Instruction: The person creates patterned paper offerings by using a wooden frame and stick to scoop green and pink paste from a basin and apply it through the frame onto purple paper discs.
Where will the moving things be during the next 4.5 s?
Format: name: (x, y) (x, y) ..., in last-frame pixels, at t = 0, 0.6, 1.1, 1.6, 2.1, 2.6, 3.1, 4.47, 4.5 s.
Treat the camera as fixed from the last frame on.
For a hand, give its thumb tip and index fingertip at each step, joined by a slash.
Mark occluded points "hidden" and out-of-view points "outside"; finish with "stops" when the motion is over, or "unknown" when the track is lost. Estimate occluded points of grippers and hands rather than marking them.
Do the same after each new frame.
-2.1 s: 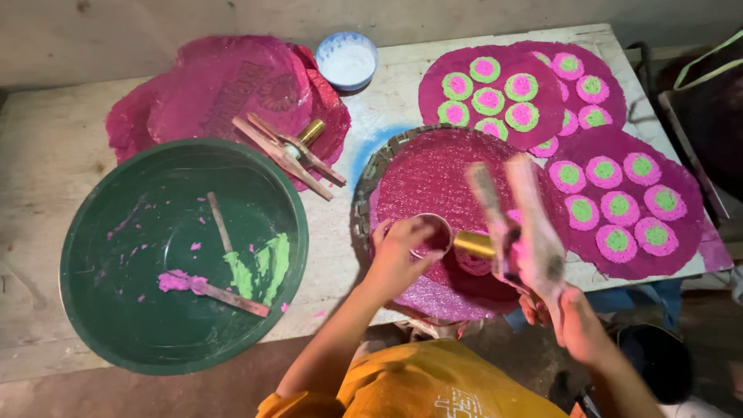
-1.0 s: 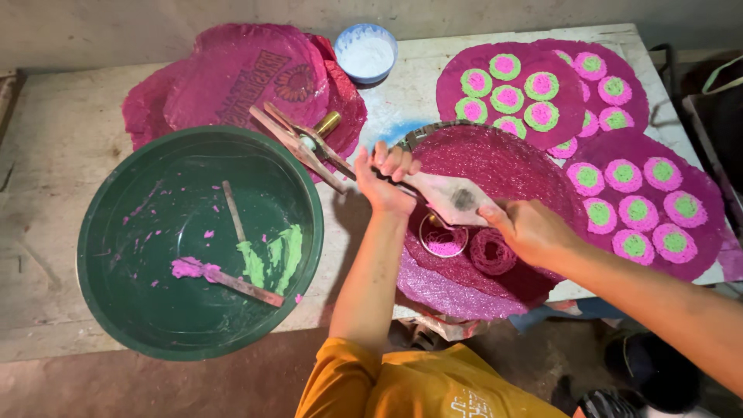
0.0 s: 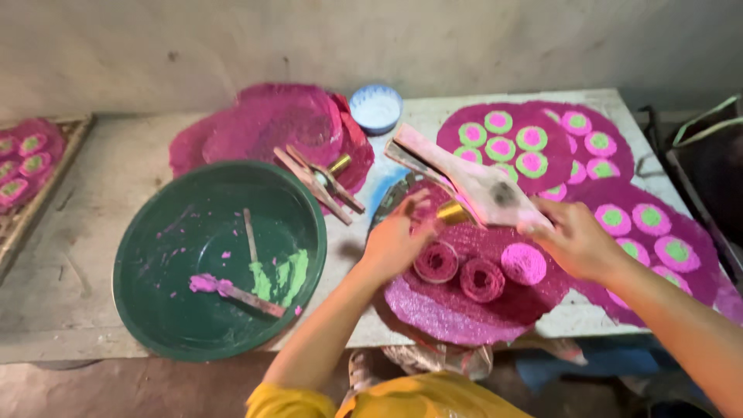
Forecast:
wooden dough press with brass nozzle and pink-stained plunger: (485, 194) (456, 381) (343, 329) (295, 321) (250, 333) (204, 331) (198, 361) (302, 334) (299, 333)
small piece of pink extruded dough: (437, 262) (437, 262) (437, 262) (437, 262) (437, 262) (437, 262) (437, 262) (416, 265) (417, 265)
left hand: (429, 217)/(422, 196) (421, 398)/(435, 386) (306, 362)/(330, 348) (308, 363)/(317, 347) (262, 376)/(263, 367) (213, 348)/(198, 314) (193, 338)/(171, 331) (333, 324)/(325, 299) (331, 322)/(323, 298)
right hand: (520, 226)/(514, 217) (512, 407)/(512, 382) (465, 274)/(457, 262) (358, 325)/(329, 341) (328, 355)/(295, 365) (292, 328)/(250, 335) (469, 258)/(457, 251) (427, 273)/(414, 252) (426, 271)/(415, 252)

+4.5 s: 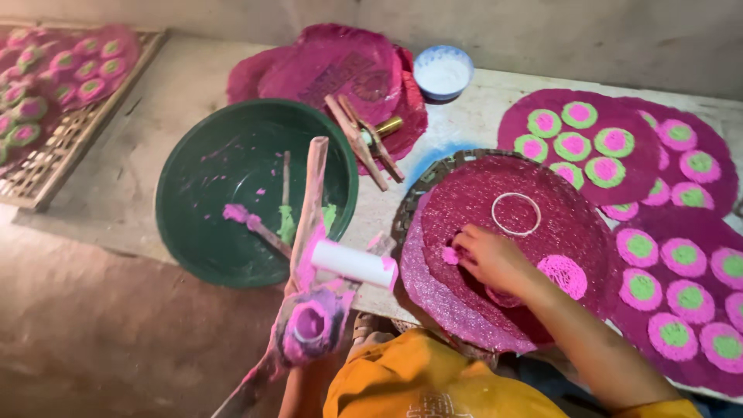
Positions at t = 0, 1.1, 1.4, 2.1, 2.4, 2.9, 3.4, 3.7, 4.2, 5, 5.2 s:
wooden dough press with brass nozzle and pink-stained plunger: (316, 296) (89, 234) (157, 218) (153, 202) (174, 199) (142, 175) (116, 149) (141, 145) (165, 173) (448, 335) (525, 307)
long wooden spatula with pink paste: (264, 231) (282, 203) (234, 210) (214, 201) (239, 211) (230, 199) (238, 203) (229, 207) (259, 253) stops
small piece of pink extruded dough: (450, 255) (96, 249) hidden hidden hidden hidden hidden hidden hidden hidden hidden
left hand: (349, 294)/(346, 267) (115, 235)/(74, 215) (170, 230)/(139, 190) (166, 225)/(157, 179) (184, 211)/(189, 187) (158, 187)/(153, 159) (139, 161)/(116, 138) (157, 158)/(125, 127) (176, 209)/(184, 191) (427, 354)/(449, 315) (504, 329)/(519, 295)
right hand: (460, 263)/(452, 241) (294, 214)/(283, 207) (232, 213)/(216, 210) (219, 212)/(197, 187) (209, 226)/(194, 201) (238, 218)/(202, 181) (231, 216)/(228, 196) (224, 224)/(222, 205) (251, 226)/(255, 213) (458, 361)/(466, 303) (566, 374)/(536, 305)

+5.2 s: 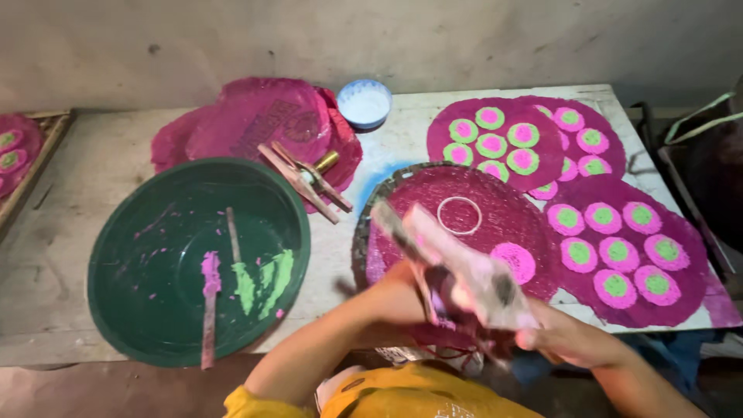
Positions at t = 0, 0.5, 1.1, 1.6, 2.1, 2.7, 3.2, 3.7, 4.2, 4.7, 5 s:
wooden dough press with brass nozzle and pink-stained plunger: (474, 290) (620, 254) (480, 262) (452, 225) (452, 217) (489, 208) (564, 230) (578, 233) (469, 218) (436, 189) (439, 176)
small white ring mold: (460, 215) (440, 214) (437, 230) (434, 247) (434, 247) (434, 247) (443, 243) (435, 209) (425, 210) stops
left hand: (461, 314)/(467, 281) (423, 209)/(418, 206) (380, 190)/(430, 169) (366, 182)/(378, 187) (377, 172)/(385, 178) (409, 171)/(432, 165) (447, 273)/(439, 215) (440, 240)/(427, 184) (389, 147)/(422, 145) (357, 151)/(374, 164) (364, 137)/(378, 153)
right hand: (517, 338)/(484, 286) (628, 330)/(582, 296) (535, 269)/(506, 303) (488, 232)/(510, 280) (485, 226)/(511, 262) (527, 219)/(533, 253) (614, 269)/(546, 263) (630, 277)/(562, 270) (508, 216)/(506, 257) (465, 189)/(494, 225) (465, 179)/(483, 202)

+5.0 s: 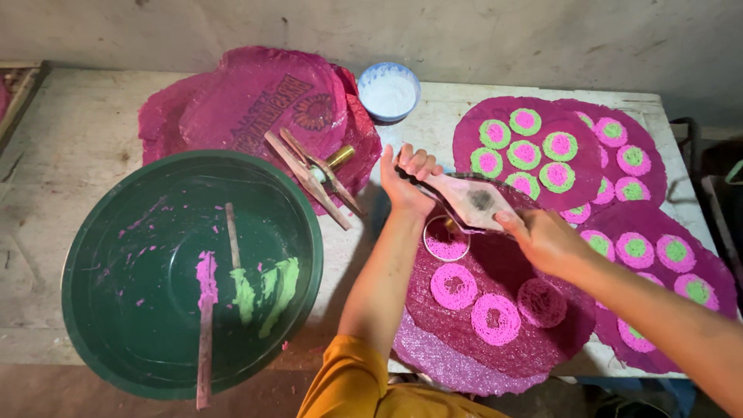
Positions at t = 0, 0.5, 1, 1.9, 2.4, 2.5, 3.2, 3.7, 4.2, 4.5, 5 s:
wooden dough press with brass nozzle and pink-stained plunger: (470, 204) (481, 203) (483, 183) (626, 306) (659, 329) (589, 337) (411, 416) (268, 357) (124, 393) (101, 331) (4, 294)
small white ring mold: (447, 238) (447, 238) (447, 238) (441, 233) (506, 239) (500, 233) stops
long wooden spatula with pink paste: (206, 329) (206, 329) (206, 329) (206, 329) (206, 329) (206, 329) (206, 329) (206, 329) (206, 329) (206, 329) (248, 273)
left hand: (388, 148)/(402, 169) (399, 153)/(412, 169) (426, 176)/(446, 188) (439, 266)/(454, 205) (540, 302)/(578, 231) (541, 346)/(593, 306) outside/(402, 415) (255, 407)/(279, 389) outside/(175, 398) (150, 349)/(160, 340) (32, 289)/(8, 269)
right hand: (501, 214)/(515, 236) (510, 212)/(524, 235) (521, 201)/(519, 216) (627, 344)/(589, 343) (647, 391)/(607, 372) (616, 402)/(604, 381) outside/(506, 406) (321, 358)/(290, 338) outside (170, 352)/(64, 373) (277, 283)/(267, 261)

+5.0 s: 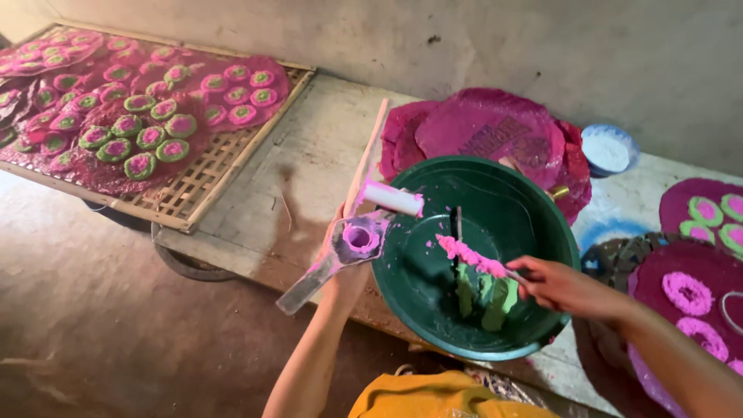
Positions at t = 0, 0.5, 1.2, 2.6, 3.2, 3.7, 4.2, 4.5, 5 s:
wooden dough press with brass nozzle and pink-stained plunger: (360, 226) (399, 204) (432, 206) (408, 237) (442, 214) (486, 215) (477, 241) (477, 243) (460, 229)
long wooden spatula with pink paste: (509, 273) (480, 269) (512, 265) (553, 218) (514, 250) (537, 251) (591, 266) (595, 271) (568, 257)
left hand: (380, 229)/(368, 209) (416, 223)/(402, 201) (442, 225)/(427, 197) (400, 290)/(406, 250) (464, 259)/(460, 234) (487, 261)/(485, 248) (487, 263)/(478, 199) (480, 258)/(475, 192) (492, 246)/(451, 183)
right hand: (522, 291)/(506, 269) (493, 297)/(478, 260) (508, 278)/(500, 246) (570, 241)/(541, 199) (509, 267)/(512, 235) (525, 255)/(526, 235) (598, 275)/(568, 254) (590, 273)/(558, 257) (563, 282)/(561, 240)

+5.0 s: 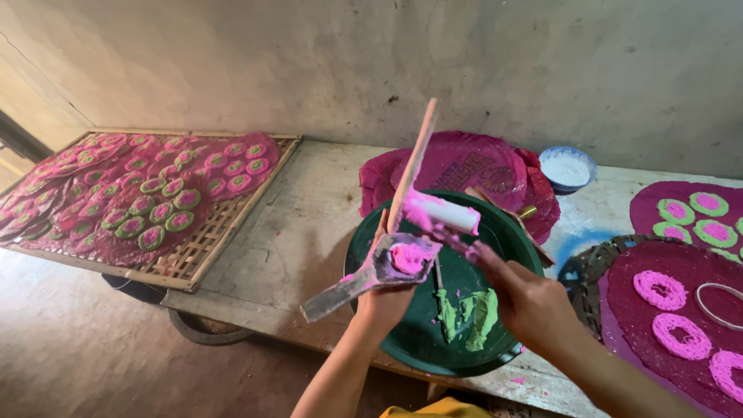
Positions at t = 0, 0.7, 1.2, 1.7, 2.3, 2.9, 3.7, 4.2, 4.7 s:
wooden dough press with brass nozzle and pink-stained plunger: (401, 247) (398, 251) (398, 264) (384, 266) (350, 239) (373, 239) (368, 270) (393, 267) (578, 328)
long wooden spatula with pink paste: (478, 255) (476, 248) (480, 259) (471, 271) (435, 266) (472, 222) (480, 281) (444, 287) (444, 287)
left hand: (430, 258)/(387, 209) (415, 270)/(378, 222) (412, 276)/(394, 227) (395, 282)/(386, 247) (366, 248)/(345, 222) (362, 247)/(349, 208) (366, 270)/(366, 258) (406, 307)/(410, 292) (592, 367)/(580, 331)
right hand: (496, 283)/(481, 245) (496, 277)/(477, 236) (459, 271)/(449, 254) (429, 287)/(414, 269) (438, 286)/(425, 266) (484, 235)/(474, 218) (451, 288)/(422, 261) (465, 260)/(462, 225) (674, 367)/(663, 329)

